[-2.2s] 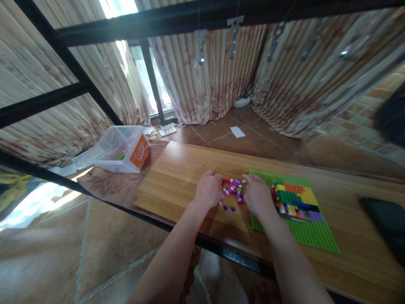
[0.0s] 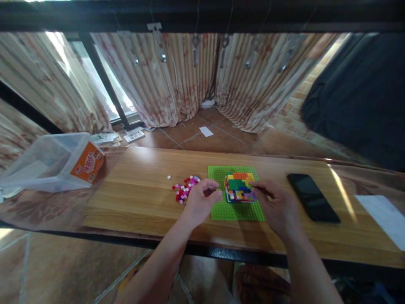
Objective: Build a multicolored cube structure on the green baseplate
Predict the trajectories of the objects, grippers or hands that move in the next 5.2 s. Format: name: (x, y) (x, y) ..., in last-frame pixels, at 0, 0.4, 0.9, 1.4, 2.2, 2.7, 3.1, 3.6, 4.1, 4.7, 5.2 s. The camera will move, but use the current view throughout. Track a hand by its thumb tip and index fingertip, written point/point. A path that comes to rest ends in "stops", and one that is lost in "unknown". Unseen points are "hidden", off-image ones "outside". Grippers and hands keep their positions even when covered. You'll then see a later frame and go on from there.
small lime green brick: (215, 189) (222, 190) (223, 191) (224, 192) (243, 204) (256, 213) (255, 214) (254, 211) (254, 209) stops
left hand: (223, 193)/(220, 190) (224, 194)/(225, 190) (224, 194)/(226, 190) (225, 195)/(228, 191) (252, 216)/(250, 191) (257, 217)/(259, 194) (257, 216)/(257, 194) (256, 216)/(255, 195) (256, 213)/(253, 193) (253, 213)/(250, 194) (252, 212)/(248, 194)
right hand: (252, 190)/(248, 187) (254, 191)/(250, 189) (254, 190)/(252, 188) (253, 191)/(253, 188) (262, 185)/(258, 185) (255, 186)/(256, 185) (254, 187)/(254, 185) (252, 187)/(253, 185) (253, 188)/(253, 186) (249, 188)/(250, 188) (247, 189)/(249, 189)

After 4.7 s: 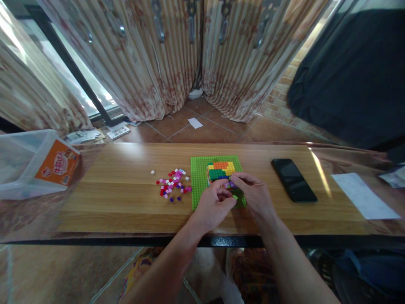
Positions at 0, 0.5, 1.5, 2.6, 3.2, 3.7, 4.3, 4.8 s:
left hand: (235, 201)/(233, 183) (234, 200)/(232, 183) (234, 202)/(234, 184) (235, 201)/(235, 182) (234, 201)/(237, 186) (228, 193)/(227, 178) (225, 192)/(223, 178) (224, 192)/(223, 176)
right hand: (231, 177)/(233, 176) (230, 178)/(232, 177) (229, 177)/(230, 177) (239, 173)/(237, 175) (237, 170)/(234, 176) (236, 168)/(235, 174) (230, 169)/(230, 171) (225, 173)/(225, 173)

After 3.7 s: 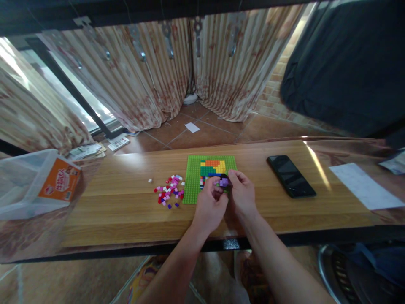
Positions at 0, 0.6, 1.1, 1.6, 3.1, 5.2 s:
left hand: (225, 195)/(222, 180) (221, 194)/(218, 180) (220, 195)/(218, 179) (222, 196)/(221, 179) (209, 197)/(206, 180) (216, 185)/(214, 169)
right hand: (230, 170)/(229, 175) (223, 171)/(224, 173) (219, 175)/(220, 175) (223, 173)/(225, 170) (220, 175)/(223, 169) (218, 177)/(220, 169)

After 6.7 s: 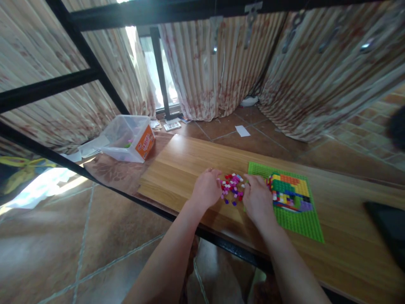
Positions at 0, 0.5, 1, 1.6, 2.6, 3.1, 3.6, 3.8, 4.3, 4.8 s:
small light blue brick: hidden (236, 180) (257, 180) (310, 189) (297, 194) (290, 195) hidden hidden hidden hidden
left hand: (216, 180)/(222, 175) (209, 181)/(213, 175) (224, 179)/(228, 178) (256, 197)/(261, 192) (281, 213)/(285, 197) (284, 213)/(287, 196) (261, 196)/(267, 190) (226, 180)/(233, 181) (215, 193)/(222, 196) (216, 197)/(223, 198)
right hand: (247, 183)/(241, 175) (237, 180)/(234, 178) (260, 181)/(255, 176) (315, 191)/(309, 188) (302, 195)/(299, 193) (297, 193)/(297, 193) (309, 192)/(307, 191) (281, 192)/(277, 190) (240, 198)/(237, 194) (237, 202)/(234, 201)

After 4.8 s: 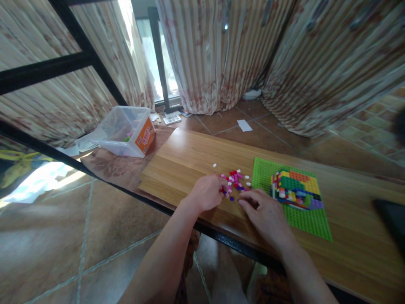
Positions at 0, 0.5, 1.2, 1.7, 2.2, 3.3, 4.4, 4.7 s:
handful of small purple bricks: (232, 198) (230, 197) hidden hidden (230, 189) hidden (216, 176) (211, 176)
left hand: (220, 193)/(228, 194) (222, 192)/(227, 194) (224, 190)/(227, 194) (225, 185)/(224, 187) (237, 181)/(243, 184) (240, 180)/(239, 191) (219, 170)/(221, 173) (215, 167)/(218, 170)
right hand: (243, 199)/(239, 198) (235, 200)/(230, 199) (230, 197)/(226, 196) (236, 192)/(232, 192) (239, 189)/(235, 183) (239, 189)/(236, 183) (237, 192)/(234, 189) (232, 191)/(232, 191)

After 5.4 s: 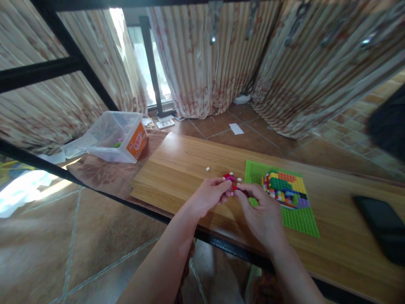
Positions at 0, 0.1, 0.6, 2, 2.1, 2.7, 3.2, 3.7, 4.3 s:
handful of small purple bricks: (216, 182) (217, 183) (226, 185) (229, 185) (230, 185) (259, 198) (260, 211) (264, 214) (269, 218)
small purple brick: (235, 192) (240, 191) (261, 189) (287, 193) (287, 192) hidden hidden hidden hidden
small purple brick: hidden hidden hidden hidden hidden (265, 197) (273, 200) (281, 204) (286, 203)
left hand: (234, 182)/(234, 193) (241, 183)/(239, 195) (244, 186)/(241, 194) (243, 187)/(244, 190) (246, 185)/(246, 191) (255, 180)/(270, 190) (281, 208)/(281, 199) (289, 206)/(283, 207) (294, 205)/(286, 210)
right hand: (238, 191)/(235, 189) (241, 192)/(237, 190) (264, 193)/(260, 190) (292, 196)/(294, 186) (292, 196)/(294, 188) (273, 200)/(267, 194) (273, 206)/(266, 199) (281, 207)/(277, 201) (288, 208)/(282, 202)

